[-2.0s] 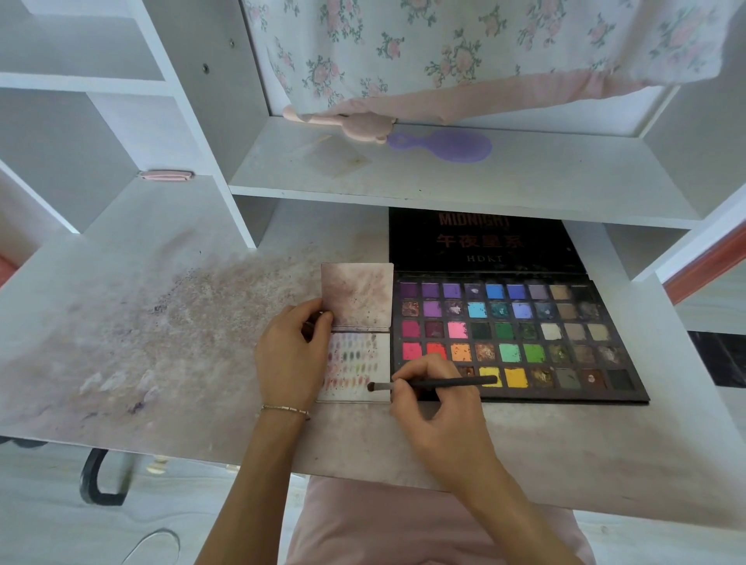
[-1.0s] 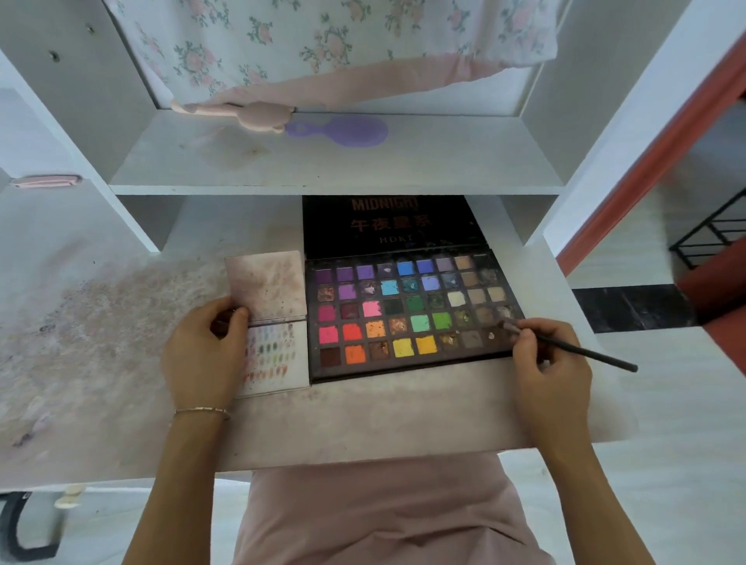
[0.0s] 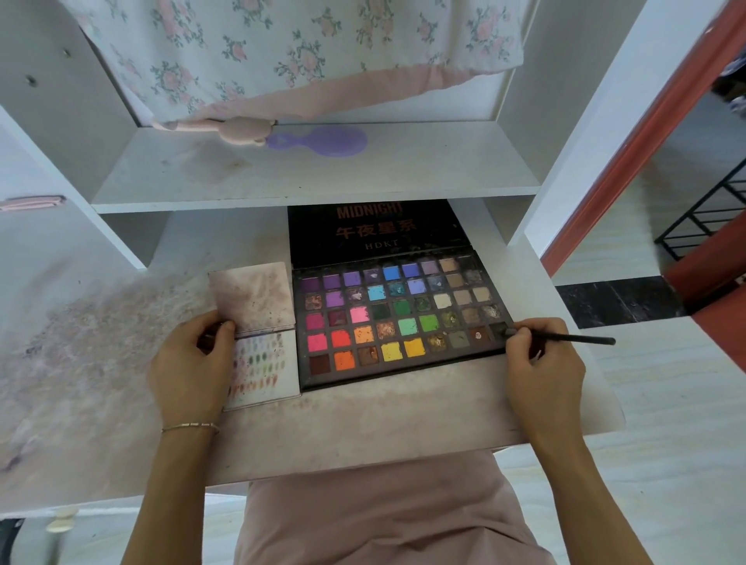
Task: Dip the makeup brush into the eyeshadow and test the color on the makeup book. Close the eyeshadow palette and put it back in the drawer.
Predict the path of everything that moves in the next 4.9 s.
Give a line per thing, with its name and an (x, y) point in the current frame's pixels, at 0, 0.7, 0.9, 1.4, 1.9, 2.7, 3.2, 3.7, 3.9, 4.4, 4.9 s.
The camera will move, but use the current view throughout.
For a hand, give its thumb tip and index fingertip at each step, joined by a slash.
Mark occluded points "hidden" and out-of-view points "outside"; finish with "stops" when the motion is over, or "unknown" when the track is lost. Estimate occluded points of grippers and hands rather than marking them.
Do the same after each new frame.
black makeup brush: (559, 337) (344, 364) (332, 366) (327, 367) (328, 369) (364, 349) (372, 306) (251, 318) (238, 309) (229, 305) (229, 305)
small makeup swatch book: (259, 334) (267, 334) (266, 334) (265, 335) (265, 334) (264, 335) (258, 366) (180, 342) (152, 327) (122, 297) (122, 297)
left hand: (226, 322)/(225, 312) (227, 321)/(230, 312) (224, 322)/(228, 311) (225, 322)/(230, 314) (224, 322)/(227, 313) (229, 310)/(233, 307) (265, 365)/(275, 361) (172, 358)/(186, 327) (142, 343)/(156, 313) (167, 284)/(158, 267) (305, 274)/(288, 250)
right hand: (515, 328)/(513, 327) (310, 367)/(304, 369) (297, 369)/(291, 373) (294, 374)/(290, 379) (294, 373)/(289, 380) (325, 344)/(313, 348) (349, 313)/(337, 328) (235, 314)/(233, 287) (221, 305)/(218, 301) (345, 261)/(338, 240) (397, 276)/(386, 275)

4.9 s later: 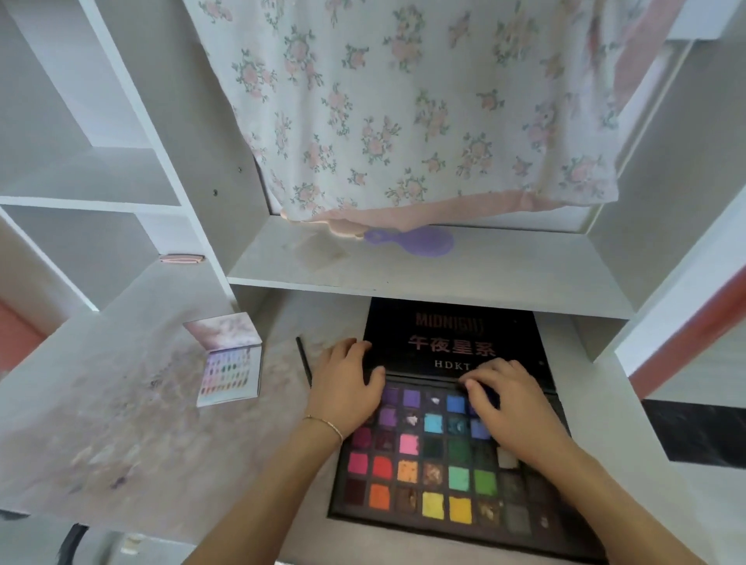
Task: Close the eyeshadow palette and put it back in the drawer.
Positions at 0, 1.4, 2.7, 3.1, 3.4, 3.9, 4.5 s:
black eyeshadow palette: (457, 414) (454, 460) (451, 397) (450, 380) stops
left hand: (379, 359)/(367, 332) (348, 368)/(352, 375) (413, 435)/(405, 387) (397, 494)/(394, 467) outside (400, 562)/outside outside
right hand: (467, 379)/(456, 373) (557, 397)/(563, 384) (456, 440)/(448, 395) (456, 476)/(446, 447) (457, 502)/(445, 465) (469, 526)/(455, 490) outside

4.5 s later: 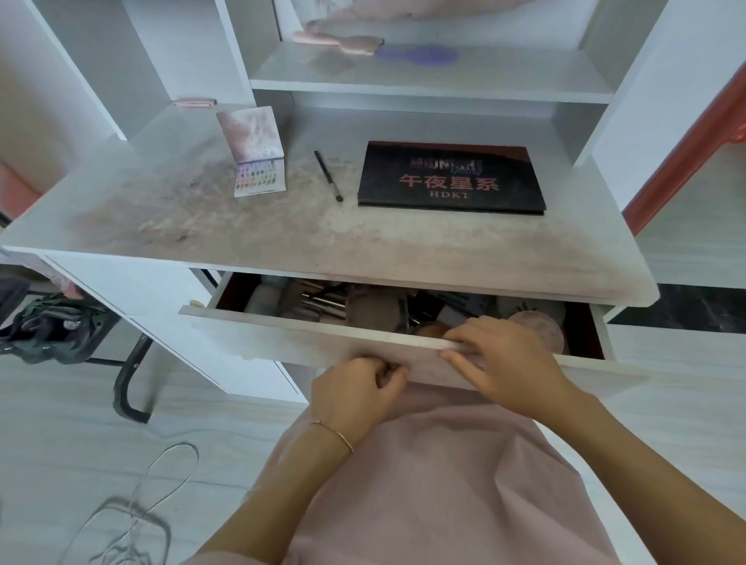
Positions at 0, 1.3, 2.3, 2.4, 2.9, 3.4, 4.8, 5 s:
black eyeshadow palette: (450, 177) (448, 178) (419, 277) (418, 280) (415, 322) (345, 348) (325, 293) (325, 293)
white desk drawer: (408, 330) (402, 365) (402, 365) (402, 365) (402, 365) (402, 365) (395, 377) (394, 377)
left hand: (406, 359)/(385, 383) (421, 188)/(414, 163) (332, 279)/(305, 265) (334, 279)/(312, 260) (316, 284)/(314, 277) (259, 300)/(267, 292) (281, 362)/(279, 371) (270, 349)/(273, 348)
right hand: (441, 354)/(443, 343) (468, 178)/(471, 158) (441, 266)/(440, 246) (436, 241)/(437, 219) (397, 271)/(392, 252) (310, 321)/(297, 292) (298, 431)/(292, 397) (304, 423)/(322, 409)

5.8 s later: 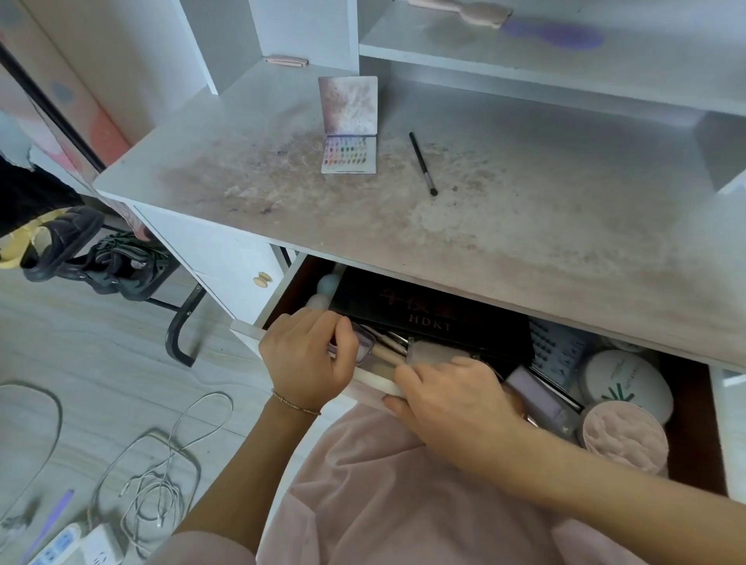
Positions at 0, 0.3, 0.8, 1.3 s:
white desk drawer: (478, 379) (478, 385) (492, 363) (510, 335)
left hand: (333, 307)/(338, 337) (334, 311)/(342, 330) (362, 301)/(369, 302) (390, 248)/(376, 212)
right hand: (386, 391)/(418, 394) (418, 399)/(444, 411) (445, 374)/(473, 377) (461, 320)/(466, 296)

